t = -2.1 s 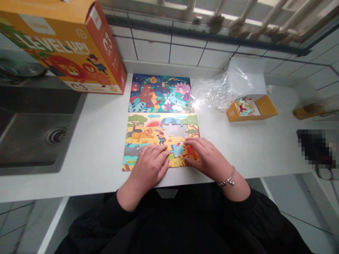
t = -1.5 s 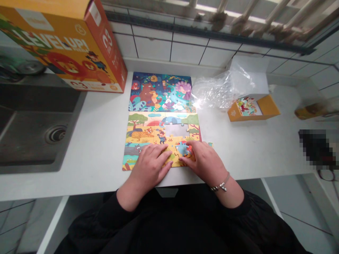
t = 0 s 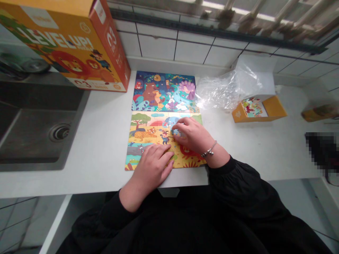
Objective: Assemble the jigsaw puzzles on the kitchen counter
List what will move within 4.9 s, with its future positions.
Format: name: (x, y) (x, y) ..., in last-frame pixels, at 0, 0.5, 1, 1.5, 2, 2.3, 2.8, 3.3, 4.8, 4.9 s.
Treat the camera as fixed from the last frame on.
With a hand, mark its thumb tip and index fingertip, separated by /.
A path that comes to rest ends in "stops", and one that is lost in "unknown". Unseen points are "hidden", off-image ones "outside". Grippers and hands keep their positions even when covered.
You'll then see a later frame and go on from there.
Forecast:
blue and yellow jigsaw piece: hidden hidden hidden (208, 150) (199, 141) (196, 136) (193, 137) (185, 131) hidden hidden
left hand: (171, 161)/(174, 156) (171, 161)/(175, 155) (171, 161)/(175, 155) (170, 161)/(174, 156) (171, 161)/(174, 156) (171, 161)/(174, 155) (171, 160)/(174, 155) (171, 160)/(174, 155) (170, 146)/(166, 130) (166, 141)/(161, 125)
right hand: (175, 135)/(173, 130) (176, 135)/(172, 133) (175, 134)/(173, 132) (211, 148)/(208, 139) (207, 145)/(198, 139) (196, 143)/(194, 140) (193, 142)/(191, 137) (185, 136)/(185, 132) (172, 141)/(173, 123) (171, 140)/(174, 122)

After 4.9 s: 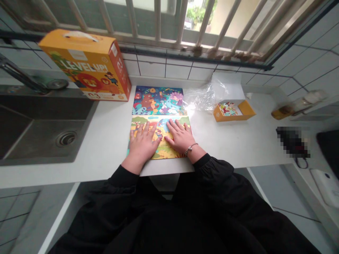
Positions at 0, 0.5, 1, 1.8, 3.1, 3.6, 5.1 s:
left hand: (160, 138)/(156, 125) (157, 138)/(151, 126) (157, 143)/(151, 130) (168, 134)/(162, 122) (138, 107)/(135, 106) (144, 113)/(136, 108) (148, 114)/(147, 113)
right hand: (165, 137)/(166, 123) (166, 137)/(169, 124) (167, 141)/(170, 127) (169, 133)/(169, 124) (188, 111)/(186, 113) (185, 112)/(186, 110) (187, 107)/(201, 91)

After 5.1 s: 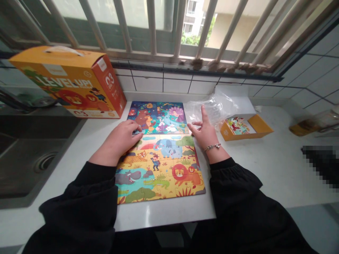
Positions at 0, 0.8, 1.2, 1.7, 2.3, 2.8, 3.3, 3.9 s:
clear plastic bag: (208, 111) (213, 107) (205, 108) (198, 109) (187, 110) (202, 98) (250, 107) (260, 116)
left hand: (142, 134)/(141, 133) (146, 136)/(145, 137) (146, 136)/(146, 137) (147, 136)/(146, 137) (157, 139)/(158, 132) (157, 139)/(161, 132) (157, 140)/(160, 131) (151, 136)/(149, 125)
right hand: (189, 125)/(205, 106) (202, 117)/(214, 115) (209, 118)/(223, 110) (209, 117)/(218, 109) (187, 127)/(190, 112) (201, 117)/(209, 103) (231, 112)/(257, 105) (183, 131)/(185, 123)

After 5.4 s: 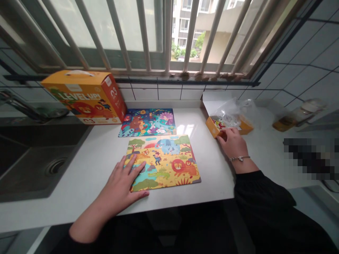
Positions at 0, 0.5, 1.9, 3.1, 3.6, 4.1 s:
yellow savanna animal puzzle: (162, 161) (198, 163) (190, 118) (195, 120) stops
clear plastic bag: (229, 113) (229, 113) (202, 105) (195, 95) (230, 98) (233, 112)
small orange box with white lid: (229, 124) (231, 121) (203, 117) (176, 119) stops
left hand: (145, 190)/(143, 165) (188, 193)/(185, 170) (186, 130)/(180, 123) (163, 136)/(165, 128) (163, 136)/(165, 128) (163, 129)/(160, 123)
right hand: (218, 137)/(220, 132) (224, 131)/(225, 129) (192, 126)/(191, 127) (198, 118)/(197, 105) (218, 116)/(227, 106) (203, 116)/(201, 109)

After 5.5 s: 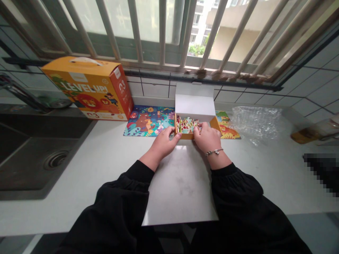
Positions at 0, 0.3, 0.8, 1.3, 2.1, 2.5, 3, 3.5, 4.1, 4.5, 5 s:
small orange box with white lid: (197, 125) (196, 125) (197, 125) (188, 129) (185, 130) stops
stack of colorful jigsaw pieces: (188, 126) (188, 126) (188, 126) (179, 134) (177, 138) (178, 138) (178, 139) stops
left hand: (180, 134)/(178, 132) (180, 136)/(178, 132) (178, 134)/(178, 132) (168, 126)/(164, 129) (163, 121)/(162, 131) stops
right hand: (196, 128)/(199, 127) (196, 128)/(198, 130) (197, 128)/(200, 128) (190, 134)/(190, 133) (191, 136)/(188, 133) (191, 137)/(188, 129) (190, 136)/(187, 130) (189, 137)/(185, 133) (189, 138)/(184, 135) (188, 136)/(183, 134) (179, 141)/(179, 132)

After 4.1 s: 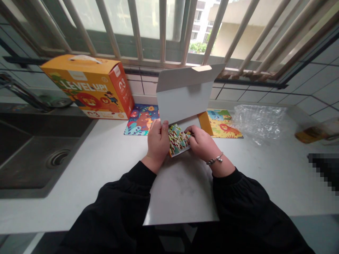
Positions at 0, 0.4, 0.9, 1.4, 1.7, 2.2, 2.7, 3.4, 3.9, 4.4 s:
small orange box with white lid: (188, 131) (187, 131) (186, 130) (186, 130) (188, 130) (189, 131) (190, 130) (192, 130) (191, 129) (181, 126)
stack of colorful jigsaw pieces: (179, 140) (178, 139) (177, 139) (175, 140) (175, 138) (177, 137) (178, 136) (179, 137) (182, 134) (187, 171)
left hand: (166, 122)/(164, 132) (165, 122)/(163, 132) (164, 121)/(162, 132) (164, 121)/(163, 130) (160, 120)/(170, 123) (167, 119)/(166, 132) (168, 120)/(166, 133) (172, 123)/(171, 132) (172, 121)/(168, 133) (159, 117)/(158, 129)
right hand: (191, 138)/(185, 134) (190, 135)/(185, 133) (181, 141)/(180, 131) (175, 141)/(175, 128) (168, 149)/(174, 127) (172, 145)/(177, 129) (172, 144)/(179, 126) (172, 143)/(178, 131) (175, 142)/(184, 128) (203, 183)/(172, 162)

